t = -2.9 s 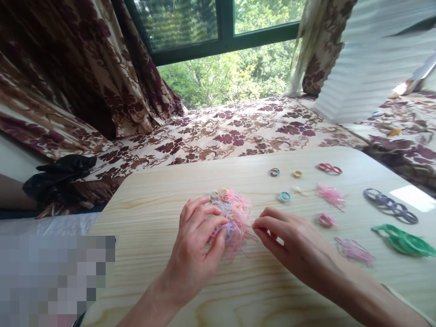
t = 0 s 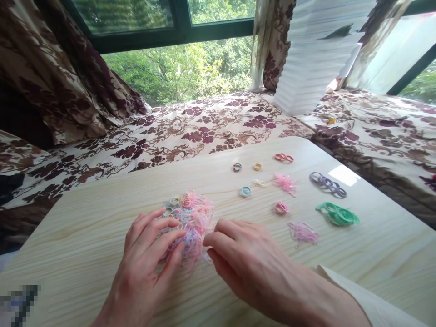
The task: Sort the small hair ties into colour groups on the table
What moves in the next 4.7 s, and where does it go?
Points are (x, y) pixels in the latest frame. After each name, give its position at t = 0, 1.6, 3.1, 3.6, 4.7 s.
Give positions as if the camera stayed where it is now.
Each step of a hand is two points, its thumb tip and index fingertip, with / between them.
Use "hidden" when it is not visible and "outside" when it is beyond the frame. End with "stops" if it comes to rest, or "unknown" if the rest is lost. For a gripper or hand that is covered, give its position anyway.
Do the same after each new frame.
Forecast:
thin turquoise hair tie: hidden hidden (192, 257) (198, 249) (248, 187)
right hand: (217, 250)/(211, 258) (213, 245)/(215, 260) (211, 247)/(216, 261) (212, 241)/(215, 252) (254, 183)/(255, 190)

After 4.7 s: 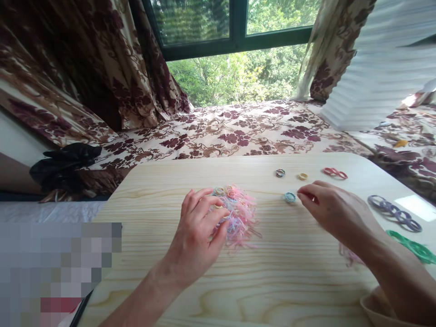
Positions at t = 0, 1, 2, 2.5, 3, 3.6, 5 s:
light blue thick hair tie: (290, 197) (290, 197) (292, 193) (276, 187) stops
thin turquoise hair tie: (297, 194) hidden (287, 197) stops
left hand: (223, 219)/(230, 217) (225, 219)/(230, 217) (224, 218)/(230, 217) (221, 214)/(228, 213) (216, 212)/(223, 209) (226, 230)/(225, 237) (225, 224)/(233, 229)
right hand: (300, 193)/(299, 200) (289, 199)/(291, 198) (295, 191)/(294, 197) (284, 185)/(280, 187) (258, 218)/(253, 223) (258, 228)/(251, 233) (254, 230)/(246, 232)

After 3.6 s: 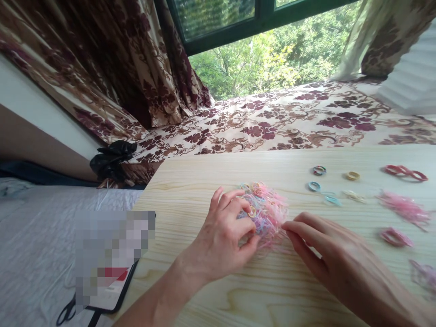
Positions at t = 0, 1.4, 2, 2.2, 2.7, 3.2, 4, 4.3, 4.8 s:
thin turquoise hair tie: hidden (262, 224) (273, 232) (275, 234) (347, 195) (337, 200) hidden hidden hidden
left hand: (254, 230)/(253, 237) (253, 224)/(263, 231) (264, 230)/(271, 235) (267, 233)/(274, 236) (256, 223)/(266, 225) (257, 224)/(265, 225) (252, 219)/(260, 220) (251, 223)/(258, 230) (257, 237)/(250, 242)
right hand: (293, 233)/(283, 236) (289, 235)/(278, 235) (284, 236)/(274, 234) (286, 236)/(276, 239) (352, 192)/(347, 198) (344, 194)/(342, 204) (298, 227)/(288, 231) (294, 230)/(285, 236) (294, 232)/(284, 239)

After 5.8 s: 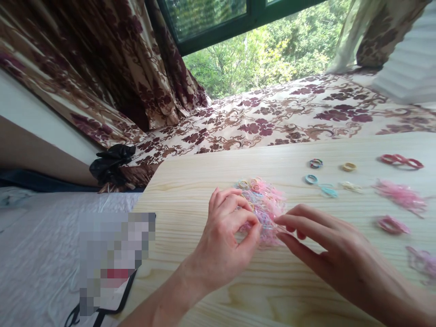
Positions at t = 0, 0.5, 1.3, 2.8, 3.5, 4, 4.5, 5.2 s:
thin turquoise hair tie: (262, 224) (266, 226) (334, 188) hidden hidden hidden hidden hidden
thin turquoise hair tie: hidden hidden hidden hidden hidden (237, 211) (260, 222) (273, 226)
left hand: (255, 219)/(259, 230) (260, 222)/(264, 232) (248, 213)/(258, 213) (235, 207)/(243, 208) (239, 215)/(239, 218) (234, 208)/(237, 215) (255, 220)/(258, 228) (261, 221)/(267, 228)
right hand: (285, 229)/(274, 226) (287, 231)/(277, 232) (343, 185)/(339, 189) (291, 226)/(280, 235) (291, 227)/(284, 236) (291, 226)/(284, 234) (288, 230)/(277, 227) (286, 229)/(278, 233)

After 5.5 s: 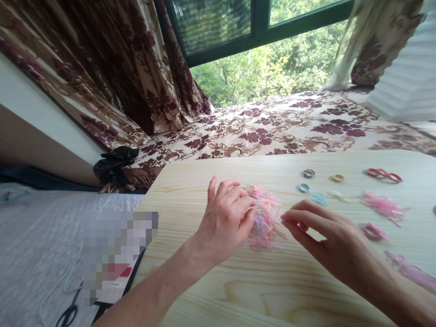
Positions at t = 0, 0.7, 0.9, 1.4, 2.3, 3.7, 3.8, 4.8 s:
thin turquoise hair tie: (281, 220) (323, 197) (321, 198) hidden hidden hidden hidden hidden
left hand: (249, 205)/(256, 208) (239, 210)/(247, 211) (240, 211)/(248, 211) (248, 219)/(253, 222) (250, 226)/(257, 229) (254, 222)/(256, 227) (253, 221)/(256, 227) (253, 226)/(259, 225)
right hand: (289, 219)/(283, 224) (329, 193)/(326, 201) (329, 195)/(326, 201) (291, 220)/(286, 225) (287, 230)/(279, 240) (287, 231)/(279, 240) stops

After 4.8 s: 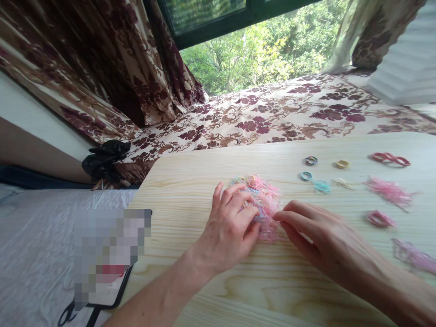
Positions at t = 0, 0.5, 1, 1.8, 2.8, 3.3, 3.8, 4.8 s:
thin turquoise hair tie: hidden hidden (260, 218) (269, 221) (333, 181) (326, 185) hidden hidden
left hand: (254, 218)/(259, 216) (255, 215)/(259, 220) (256, 216)/(259, 220) (263, 221)/(266, 224) (248, 210)/(257, 210) (244, 206)/(252, 204) (239, 206)/(248, 204) (256, 216)/(258, 216)
right hand: (287, 221)/(279, 230) (282, 225)/(272, 226) (287, 218)/(282, 226) (281, 226)/(272, 225) (340, 179)/(337, 184) (335, 183)/(331, 185) (292, 213)/(283, 217) (291, 214)/(283, 220)

